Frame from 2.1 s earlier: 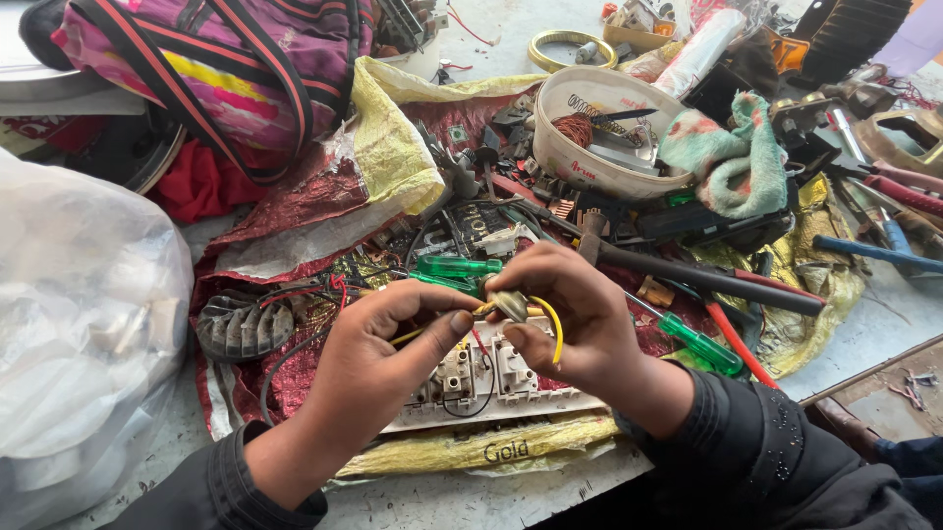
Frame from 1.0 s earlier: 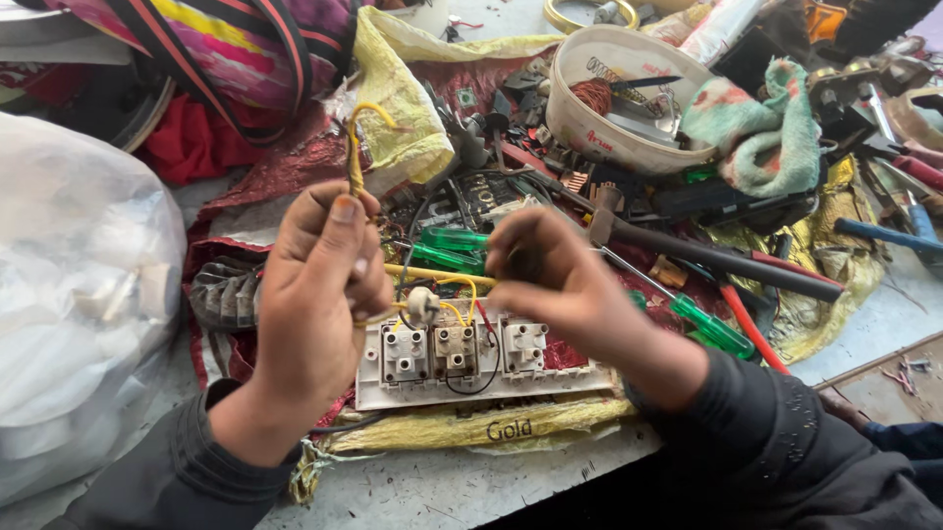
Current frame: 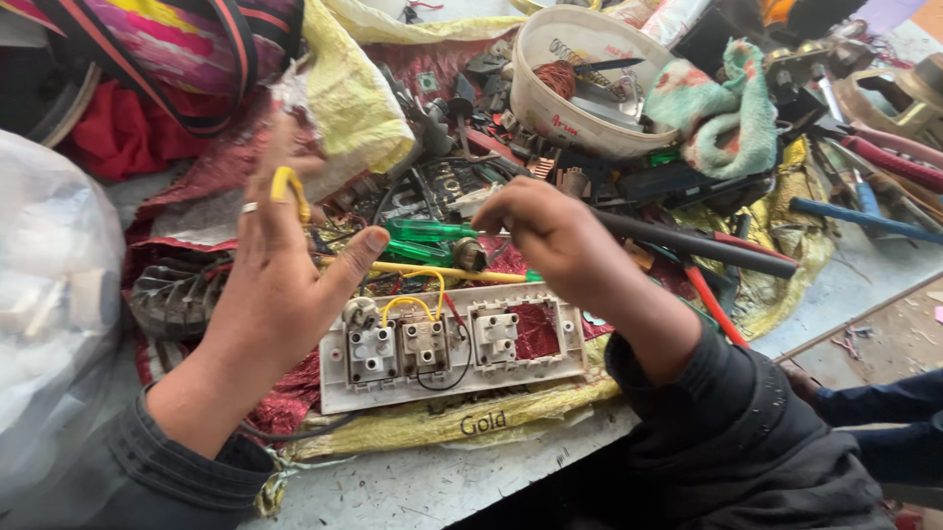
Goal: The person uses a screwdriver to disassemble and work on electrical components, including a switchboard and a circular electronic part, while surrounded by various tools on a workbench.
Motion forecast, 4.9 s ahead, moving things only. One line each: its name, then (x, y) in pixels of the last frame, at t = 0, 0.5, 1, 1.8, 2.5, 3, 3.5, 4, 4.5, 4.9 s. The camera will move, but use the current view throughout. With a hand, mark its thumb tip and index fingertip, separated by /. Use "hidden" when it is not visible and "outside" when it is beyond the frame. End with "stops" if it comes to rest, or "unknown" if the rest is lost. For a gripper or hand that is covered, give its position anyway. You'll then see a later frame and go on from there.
white round bulb-holder insert with yellow wires: (361, 312) hidden hidden hidden hidden hidden hidden hidden hidden (376, 335)
dark round bulb-holder shell: (469, 255) (444, 262) (453, 291) (438, 270) (440, 257) (449, 250) (484, 189) (732, 28) hidden hidden
left hand: (377, 239)/(291, 130) (430, 294)/(415, 221) (444, 320)/(462, 269) (435, 305)/(438, 257) (427, 290)/(433, 241) (436, 301)/(436, 224) (436, 307)/(427, 215) (432, 308)/(432, 227) (422, 285)/(409, 208) (408, 276)/(405, 233)
right hand: (511, 232)/(478, 218) (470, 276)/(444, 234) (468, 298)/(429, 240) (465, 291)/(425, 222) (466, 269)/(432, 218) (467, 266)/(438, 224) (500, 203)/(473, 168) (710, 57)/(763, 7) (667, 61)/(649, 22) (470, 242)/(452, 209)

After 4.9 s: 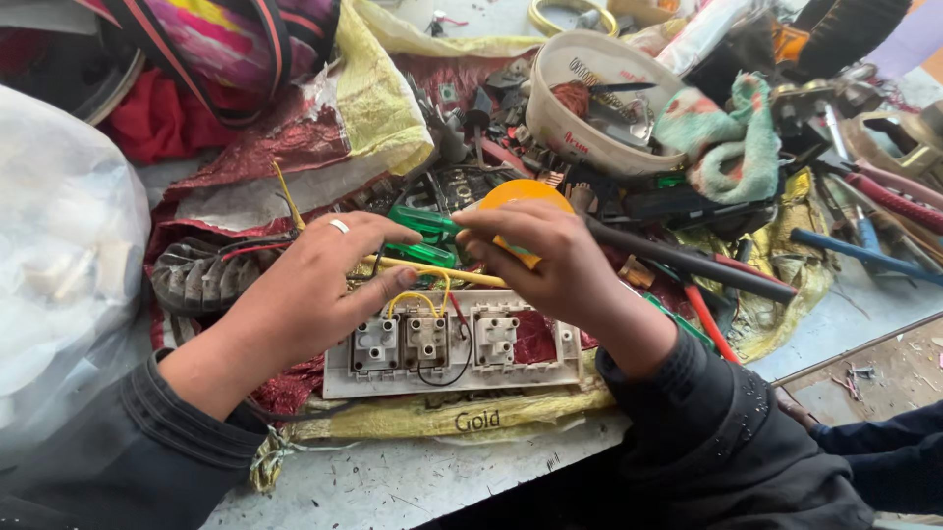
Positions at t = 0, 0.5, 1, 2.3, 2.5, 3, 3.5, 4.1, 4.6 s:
white round bulb-holder insert with yellow wires: (362, 269) (362, 269) (362, 269) (362, 269) (362, 269) (362, 269) (370, 337) (443, 254) (487, 243)
orange disc with circuit board: (523, 213) (523, 228) (479, 201) (220, 266) (275, 271) (294, 279) (269, 251) (277, 255) (411, 346)
left hand: (409, 279)/(410, 237) (386, 293)/(382, 230) (372, 349)/(349, 267) (119, 315)/(200, 185) (190, 286)/(256, 221) (219, 278)/(240, 214) (186, 265)/(186, 205) (199, 268)/(198, 206) (366, 338)/(397, 288)
right hand: (471, 250)/(456, 218) (527, 241)/(532, 186) (518, 223)/(526, 199) (417, 290)/(371, 276) (418, 289)/(411, 274) (419, 296)/(391, 272) (402, 334)/(365, 322) (462, 260)/(442, 212) (502, 270)/(512, 225)

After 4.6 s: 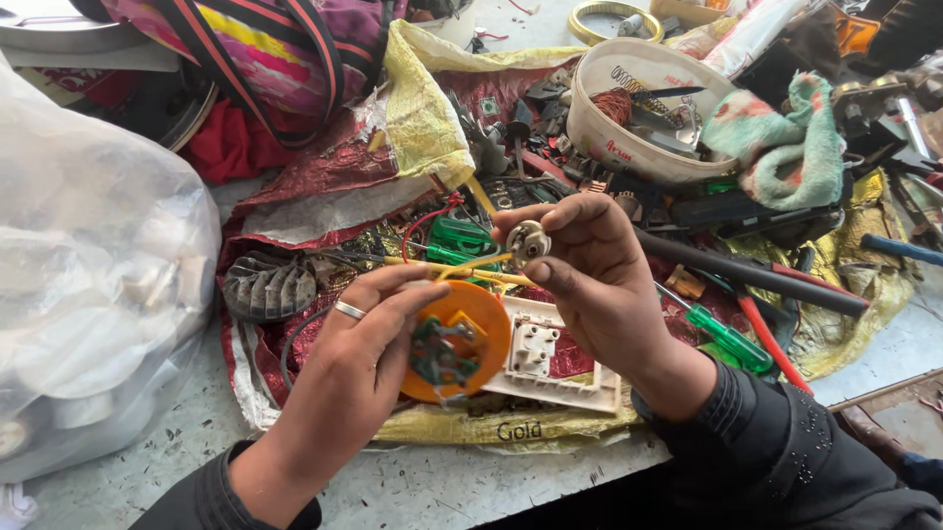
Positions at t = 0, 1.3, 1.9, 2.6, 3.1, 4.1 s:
white round bulb-holder insert with yellow wires: (528, 243) (462, 337) (333, 278) outside outside hidden
orange disc with circuit board: (451, 342) (459, 367) stops
green-handled screwdriver: (715, 330) (715, 330) (715, 330) (705, 364) (745, 345) (745, 345)
left hand: (409, 332)/(439, 285) (425, 371)/(439, 316) (304, 295)/(297, 245) outside/(286, 526) outside outside
right hand: (542, 269)/(554, 225) (474, 362)/(472, 335) (672, 269)/(676, 250) (681, 386)/(673, 346) (609, 288)/(601, 277) (506, 274)/(496, 262)

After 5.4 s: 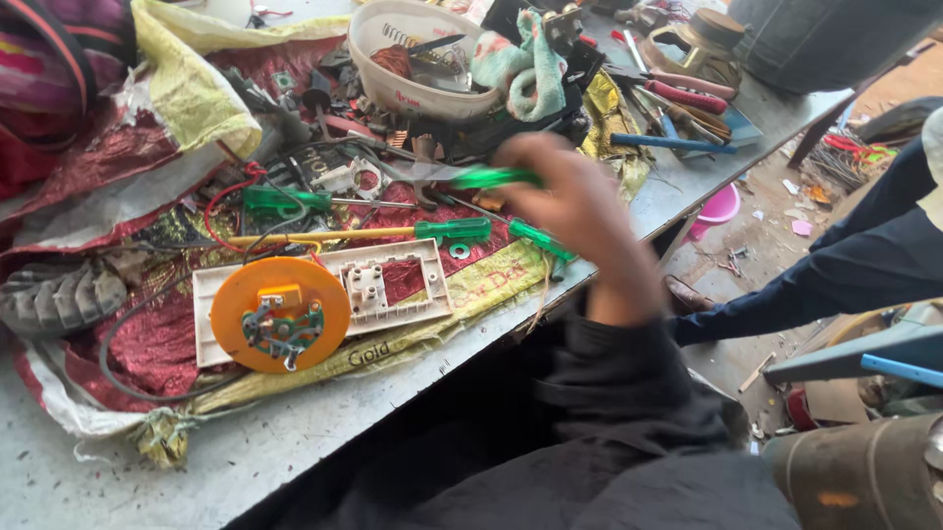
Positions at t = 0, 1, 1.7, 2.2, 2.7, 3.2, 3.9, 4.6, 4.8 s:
green-handled screwdriver: (483, 178) outside (515, 496) (495, 528) outside outside outside (504, 529) outside
right hand: (501, 190)/(507, 160) outside (546, 503)/(499, 469) (524, 518)/(465, 491) (516, 507)/(452, 497) (514, 498)/(448, 503) (525, 515)/(465, 525) outside outside/(462, 503)

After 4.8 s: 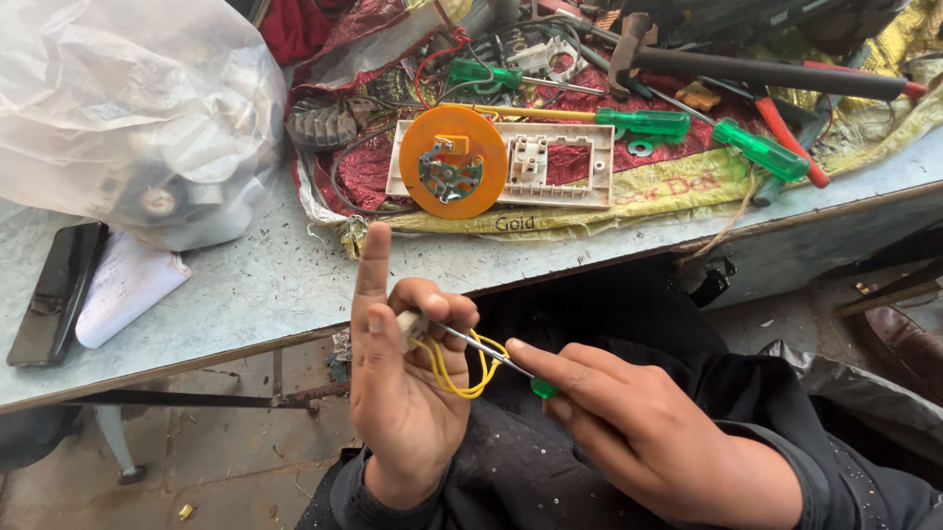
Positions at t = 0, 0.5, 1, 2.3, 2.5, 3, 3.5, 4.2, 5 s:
white round bulb-holder insert with yellow wires: (411, 328) (412, 330) (410, 335) (416, 335) (421, 339) (433, 336) (403, 322) (407, 324) (398, 321)
green-handled screwdriver: (538, 383) (533, 391) (523, 397) (530, 397) (535, 397) (544, 371) (522, 367) (512, 379) (508, 373)
left hand: (366, 312)/(379, 232) (368, 312)/(379, 236) (369, 322)/(362, 245) (381, 311)/(379, 240) (390, 314)/(373, 233) (404, 311)/(391, 230) (375, 298)/(379, 226) (377, 297)/(376, 229) (366, 297)/(373, 234)
right hand: (562, 410)/(516, 340) (553, 414)/(506, 351) (548, 422)/(496, 362) (556, 426)/(495, 363) (565, 426)/(501, 359) (564, 415)/(501, 357) (535, 395)/(484, 344) (532, 403)/(480, 349) (523, 394)/(473, 349)

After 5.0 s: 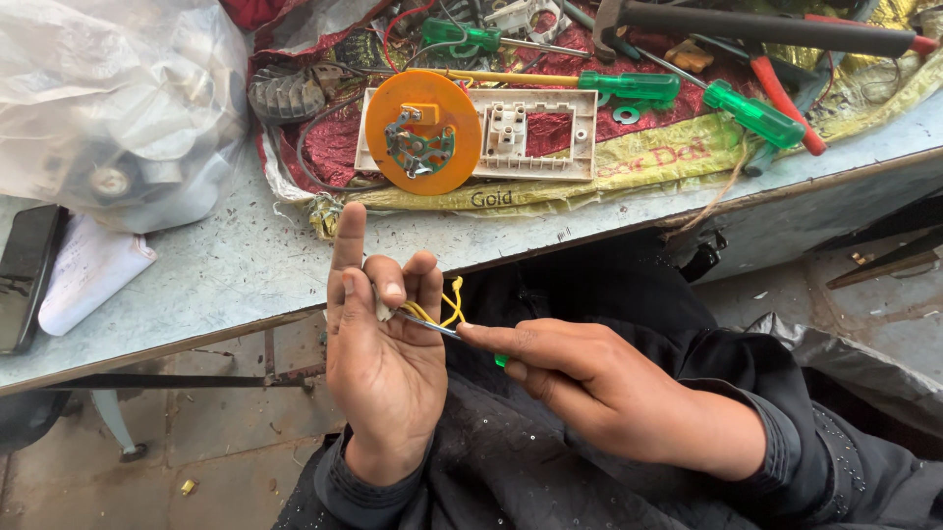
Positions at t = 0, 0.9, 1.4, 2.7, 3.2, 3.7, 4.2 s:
white round bulb-holder insert with yellow wires: (382, 303) (384, 310) (392, 314) (383, 300) (398, 282) (405, 282) (397, 285)
green-handled screwdriver: (498, 355) (508, 332) (516, 340) (514, 334) (523, 321) (518, 320) (512, 315)
left hand: (345, 279)/(352, 213) (346, 291)/(333, 218) (351, 298)/(339, 222) (359, 310)/(357, 226) (375, 286)/(382, 245) (384, 291)/(389, 256) (371, 289)/(383, 243)
right hand: (514, 376)/(461, 331) (517, 356)/(458, 325) (506, 356)/(498, 290) (522, 352)/(500, 307) (521, 341)/(514, 288) (527, 341)/(510, 291) (510, 333)/(509, 294)

